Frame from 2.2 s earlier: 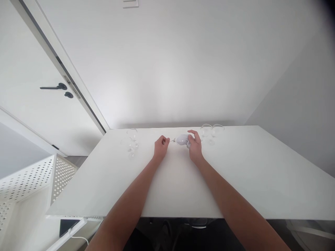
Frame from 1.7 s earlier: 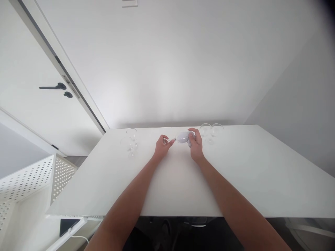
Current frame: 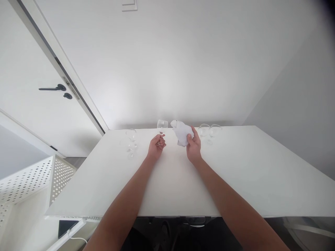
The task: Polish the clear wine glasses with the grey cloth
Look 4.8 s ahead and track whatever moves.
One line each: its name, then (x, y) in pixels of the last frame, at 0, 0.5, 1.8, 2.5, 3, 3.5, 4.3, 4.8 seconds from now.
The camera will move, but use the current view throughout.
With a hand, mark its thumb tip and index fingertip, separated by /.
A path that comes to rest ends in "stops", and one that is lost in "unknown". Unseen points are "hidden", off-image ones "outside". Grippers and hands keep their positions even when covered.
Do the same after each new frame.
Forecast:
grey cloth: (182, 132) (182, 137) (182, 139) (186, 135) (183, 136) (184, 136) (182, 138) (180, 142)
clear wine glass: (162, 129) (180, 139) (178, 140) (181, 141) (182, 141) (181, 140) (177, 138) (176, 140)
left hand: (161, 136)/(164, 138) (175, 143)/(177, 146) (175, 143)/(176, 145) (177, 145)/(176, 144) (180, 146)/(179, 151) (177, 143)/(178, 146) (174, 142)/(173, 141) (175, 144)/(171, 142)
right hand: (190, 134)/(192, 127) (189, 133)/(182, 133) (190, 132)/(186, 132) (193, 132)/(189, 131) (192, 132)/(187, 132) (192, 131)/(188, 131) (190, 132)/(185, 131) (187, 132)/(182, 133)

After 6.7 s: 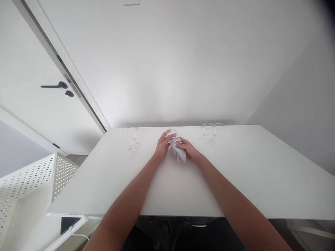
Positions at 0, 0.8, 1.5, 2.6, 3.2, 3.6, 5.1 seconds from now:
grey cloth: (179, 150) (177, 149) (180, 151) (181, 148) (185, 138) (184, 140) (179, 143)
left hand: (169, 135)/(172, 131) (169, 135)/(169, 131) (168, 135)/(172, 134) (169, 136)/(171, 132) (171, 137)/(168, 131) (167, 136)/(161, 129) (167, 136)/(160, 129)
right hand: (176, 141)/(174, 141) (173, 144)/(173, 141) (175, 142)/(173, 146) (178, 139)/(175, 144) (189, 132)/(185, 132) (190, 133)/(186, 135) (184, 135)/(180, 135)

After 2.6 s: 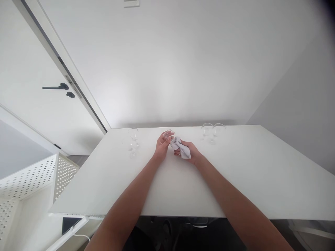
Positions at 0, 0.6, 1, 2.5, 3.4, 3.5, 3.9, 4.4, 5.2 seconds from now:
grey cloth: (182, 149) (185, 138) (184, 140) (179, 143) (181, 150) (181, 151) (197, 159) (215, 167) (215, 167)
clear wine glass: (169, 138) (169, 138) (166, 135) (166, 135) (164, 136) (163, 136) (172, 138) (203, 140) (224, 137)
left hand: (170, 137)/(171, 132) (171, 138)/(169, 131) (167, 137)/(162, 130) (167, 136)/(160, 130) (165, 135)/(159, 129) (166, 135)/(159, 128) (175, 141)/(170, 130) (171, 136)/(171, 132) (176, 140)/(170, 148)
right hand: (178, 139)/(175, 144) (189, 133)/(185, 132) (191, 134)/(186, 135) (184, 135)/(180, 136) (182, 139)/(183, 146) (180, 140)/(182, 146) (175, 157)/(167, 152) (189, 161)/(188, 159) (208, 159)/(207, 161)

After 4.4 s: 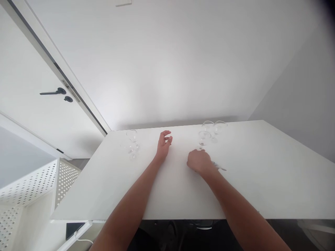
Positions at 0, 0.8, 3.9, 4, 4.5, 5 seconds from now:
grey cloth: (217, 167) (217, 167) (185, 140) (184, 141) (186, 134) (180, 146)
clear wine glass: (204, 139) (225, 135) stops
clear wine glass: (129, 146) (129, 146) (167, 136) (165, 134) (176, 136) (176, 147)
left hand: (171, 136)/(170, 132) (176, 140)/(170, 148) (160, 132)/(170, 130) (160, 132)/(168, 129) (177, 142)/(171, 134) (181, 150)/(177, 142)
right hand: (190, 161)/(190, 159) (210, 158)/(209, 160) (190, 132)/(189, 134) (189, 134)/(189, 134) (189, 137)/(191, 137) (180, 142)/(179, 136)

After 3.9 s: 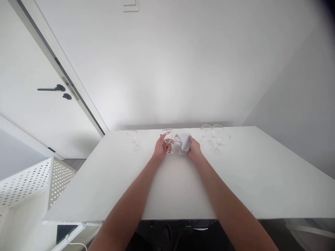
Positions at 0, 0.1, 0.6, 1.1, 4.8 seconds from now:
grey cloth: (184, 142) (183, 143) (185, 136) (179, 147) (182, 142)
clear wine glass: (167, 137) (166, 135) (175, 138) (175, 148) (176, 142)
left hand: (160, 133)/(170, 132) (161, 133)/(168, 131) (176, 143)/(171, 135) (179, 152)/(176, 144) (167, 138)/(166, 142)
right hand: (188, 135)/(188, 136) (188, 136)/(188, 137) (188, 140)/(190, 140) (180, 143)/(178, 138) (189, 136)/(186, 134)

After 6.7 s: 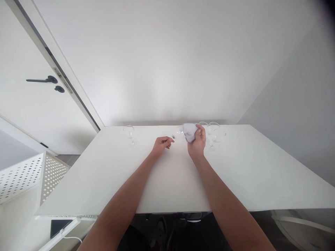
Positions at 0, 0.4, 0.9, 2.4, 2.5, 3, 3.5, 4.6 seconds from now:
grey cloth: (190, 132) (183, 133) stops
right hand: (200, 130)/(196, 126) (191, 130)/(183, 129) (190, 130)/(182, 130) (186, 132)/(186, 132) (186, 131)/(184, 131) (186, 131)/(182, 131) (183, 132)/(182, 130) (191, 129)/(184, 129)

